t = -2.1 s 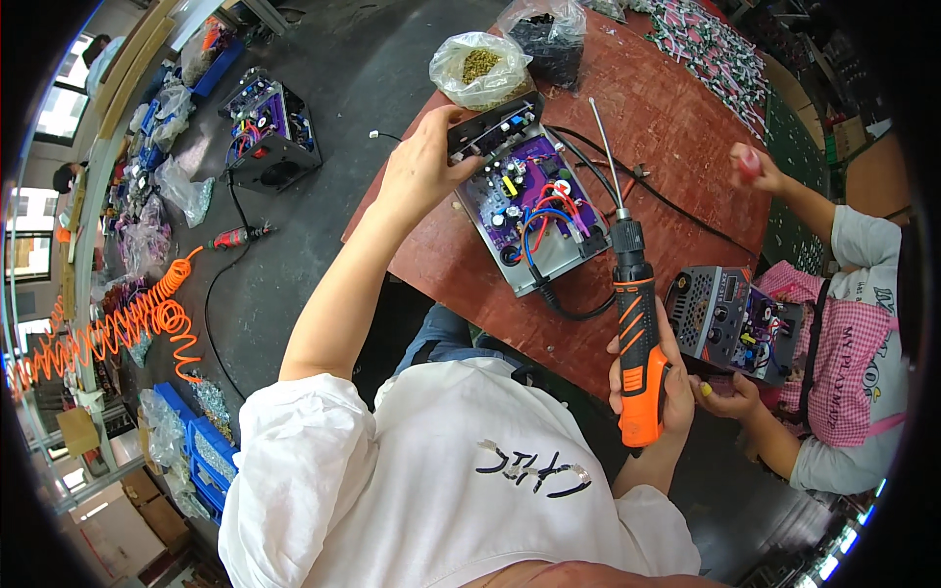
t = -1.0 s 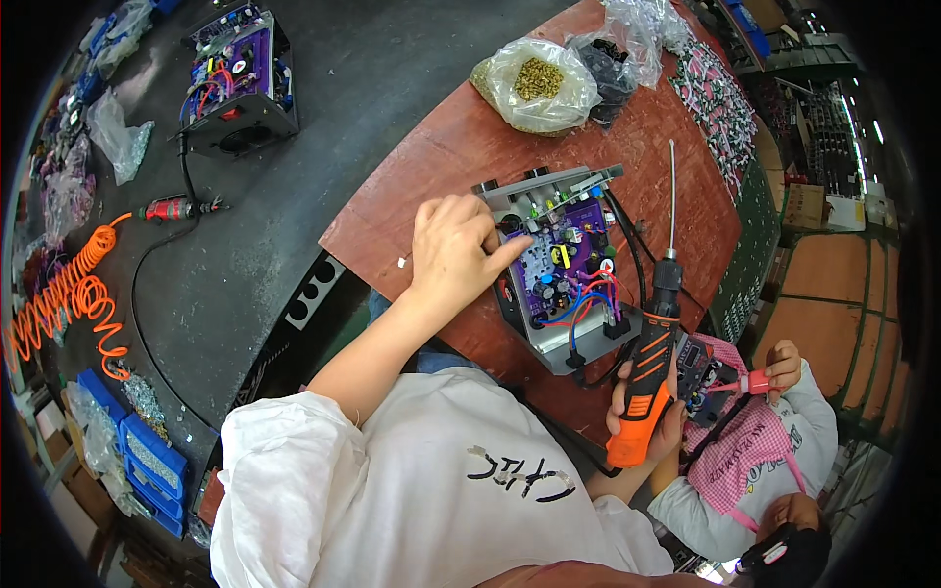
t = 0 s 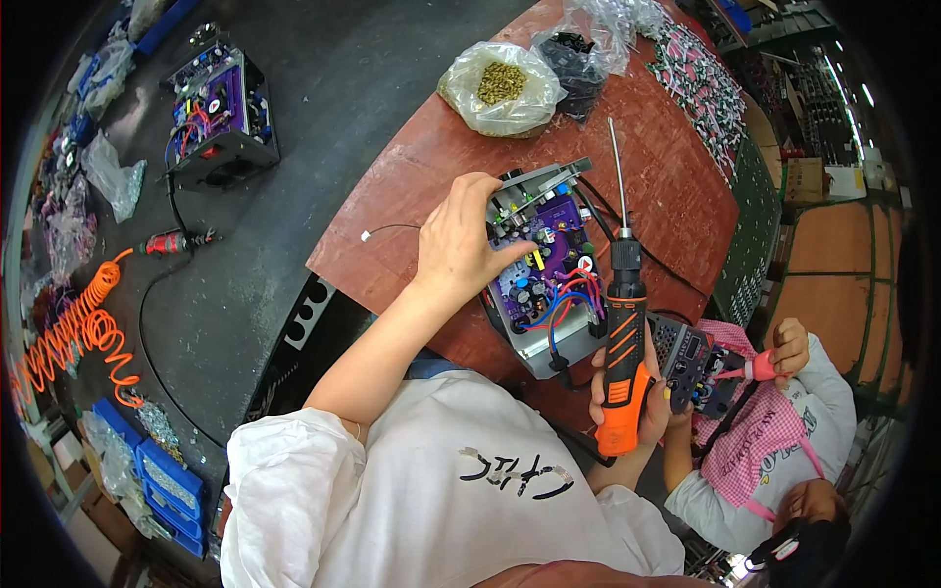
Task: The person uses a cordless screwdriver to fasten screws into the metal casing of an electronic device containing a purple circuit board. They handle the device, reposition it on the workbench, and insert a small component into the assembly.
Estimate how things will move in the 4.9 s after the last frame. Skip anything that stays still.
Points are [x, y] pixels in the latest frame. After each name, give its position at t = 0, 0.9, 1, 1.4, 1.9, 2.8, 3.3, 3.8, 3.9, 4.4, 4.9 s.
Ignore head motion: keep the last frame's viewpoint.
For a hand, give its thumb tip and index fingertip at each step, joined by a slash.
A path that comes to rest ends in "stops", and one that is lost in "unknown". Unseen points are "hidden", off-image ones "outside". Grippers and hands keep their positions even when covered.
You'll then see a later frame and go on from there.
orange and black cordless screwdriver: [625, 338] [627, 355] [624, 353] [618, 381] [648, 370] [662, 372] [660, 371] [649, 373] [632, 369] [648, 365] [657, 342]
open metal device with purple circuit board: [543, 268] [549, 264] [544, 261] [557, 263] [557, 263] [557, 263] [557, 263] [557, 263] [547, 252] [523, 244] [528, 250]
left hand: [520, 237]/[499, 185] [508, 223]/[502, 178] [500, 218]/[493, 172] [503, 217]/[507, 174] [616, 361]/[627, 347] [608, 419]/[609, 402] [616, 434]/[620, 419] [587, 308]/[597, 296] [550, 212]/[569, 183] [523, 190]/[553, 142] [513, 194]/[555, 145]
right hand: [672, 381]/[641, 318] [672, 395]/[639, 334] [672, 397]/[635, 333] [669, 414]/[623, 358] [689, 409]/[651, 344] [677, 394]/[652, 362] [681, 402]/[649, 363] [694, 400]/[660, 345] [681, 392]/[640, 342] [695, 386]/[641, 349] [708, 362]/[650, 326]

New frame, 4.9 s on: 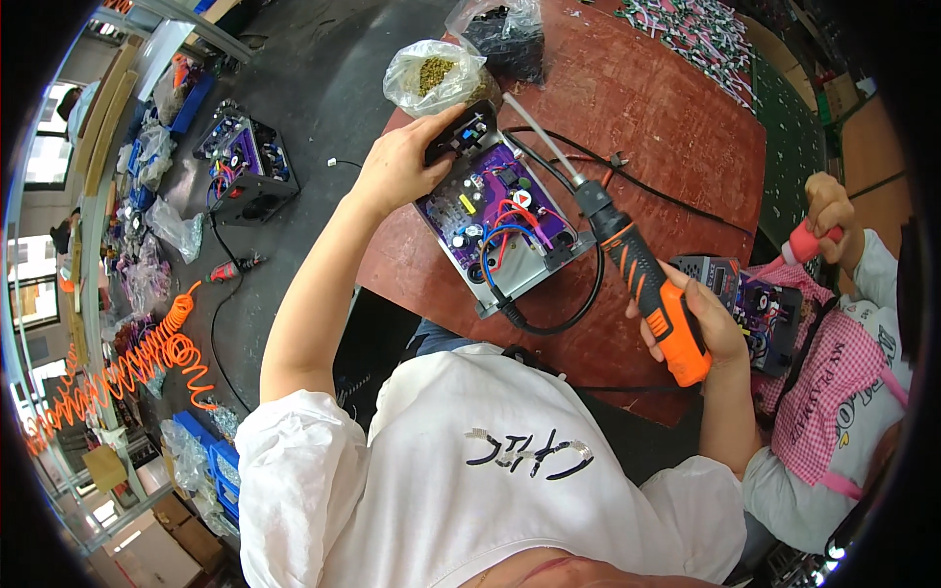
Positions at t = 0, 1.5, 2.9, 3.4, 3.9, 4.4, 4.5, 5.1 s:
orange and black cordless screwdriver: [638, 270] [634, 291] [632, 297] [629, 299] [627, 306] stops
open metal device with purple circuit board: [494, 210] [487, 224] [485, 234] stops
left hand: [444, 159]/[463, 104] [439, 171]/[464, 120] [438, 180]/[464, 127] [441, 182]/[468, 128] [441, 185]/[468, 130] [447, 184]/[465, 133] [450, 183]/[452, 143] [411, 198]/[406, 185]
right hand: [701, 279]/[638, 258] [696, 298]/[637, 278] [691, 302]/[630, 284] [691, 296]/[623, 300] [686, 306]/[621, 304] [690, 311]/[629, 291] [689, 313]/[629, 290] [692, 310]/[629, 302]

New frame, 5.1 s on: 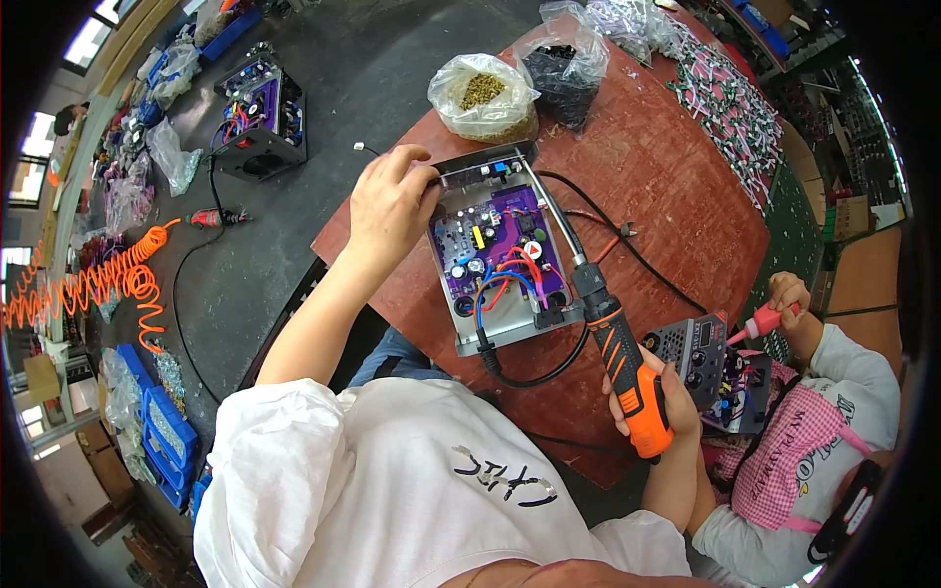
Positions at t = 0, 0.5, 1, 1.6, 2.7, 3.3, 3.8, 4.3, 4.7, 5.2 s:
orange and black cordless screwdriver: [617, 350] [618, 349] [626, 358] [634, 385] [614, 344] [607, 343] [607, 337] [609, 336] [615, 332] [607, 326]
left hand: [430, 190]/[431, 176] [431, 190]/[425, 173] [430, 198]/[435, 189] [445, 215]/[442, 205] [423, 194]/[474, 167] [423, 176]/[478, 154] [437, 169]/[470, 146] [468, 224]/[483, 185] [591, 419]/[635, 370] [595, 420]/[636, 382]
right hand: [680, 360]/[615, 344] [681, 352]/[615, 347] [680, 355]/[620, 352] [686, 379]/[624, 372] [679, 353]/[603, 349] [632, 381]/[596, 356] [649, 360]/[599, 339] [644, 356]/[601, 339] [652, 341]/[614, 333] [640, 345]/[617, 336]

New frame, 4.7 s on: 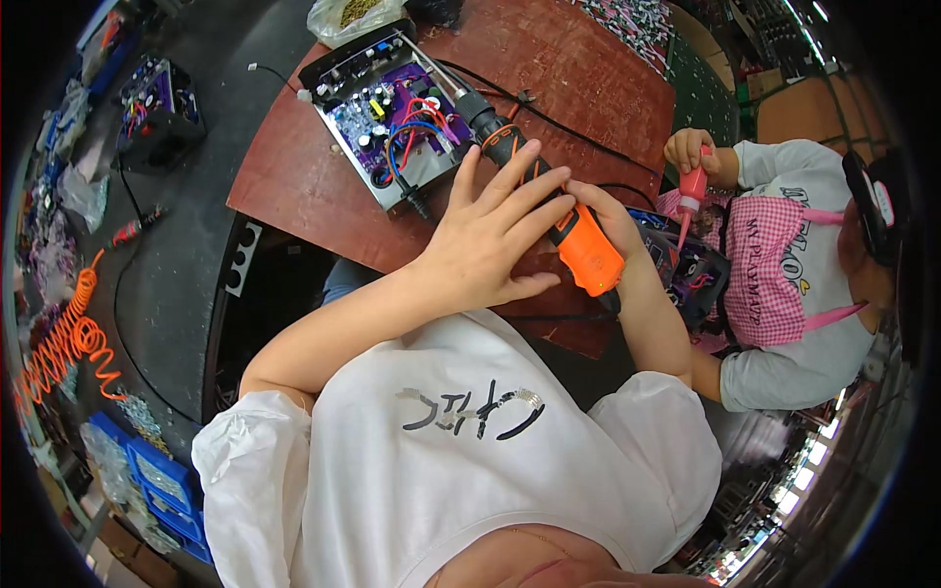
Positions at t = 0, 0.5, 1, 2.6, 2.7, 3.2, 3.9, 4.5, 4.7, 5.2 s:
orange and black cordless screwdriver: [537, 179] [526, 173] [505, 183] [520, 163] [518, 164] [568, 204] [538, 248] [545, 266] [550, 259] [596, 252]
left hand: [543, 275]/[568, 202] [547, 274]/[573, 214] [358, 59]/[351, 47] [349, 66]/[350, 38] [351, 65]/[350, 38] [329, 100]/[313, 73] [307, 92]/[311, 72] [311, 83]/[302, 77] [311, 86]/[300, 79] [355, 25]/[362, 25]
right hand: [577, 178]/[536, 180] [568, 188]/[540, 185] [556, 178]/[503, 189] [579, 148]/[513, 160] [578, 151]/[512, 155] [639, 211]/[564, 190] [604, 274]/[538, 233] [605, 295]/[548, 249] [608, 280]/[553, 241] [649, 283]/[608, 241]

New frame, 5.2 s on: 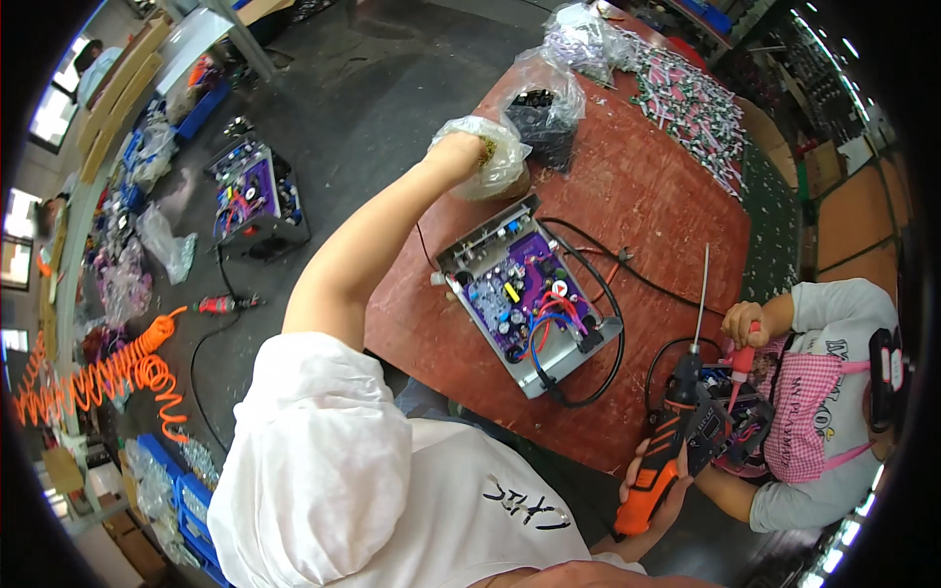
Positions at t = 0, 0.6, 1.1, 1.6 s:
orange and black cordless screwdriver: [665, 440] [570, 463] [537, 451] [511, 429]
left hand: [472, 159]/[479, 157] [493, 167]/[493, 168] [499, 167]/[504, 165] [484, 156]/[489, 140]
right hand: [697, 474]/[676, 426] [593, 529]/[592, 440] [553, 513]/[561, 437] [534, 489]/[536, 412]

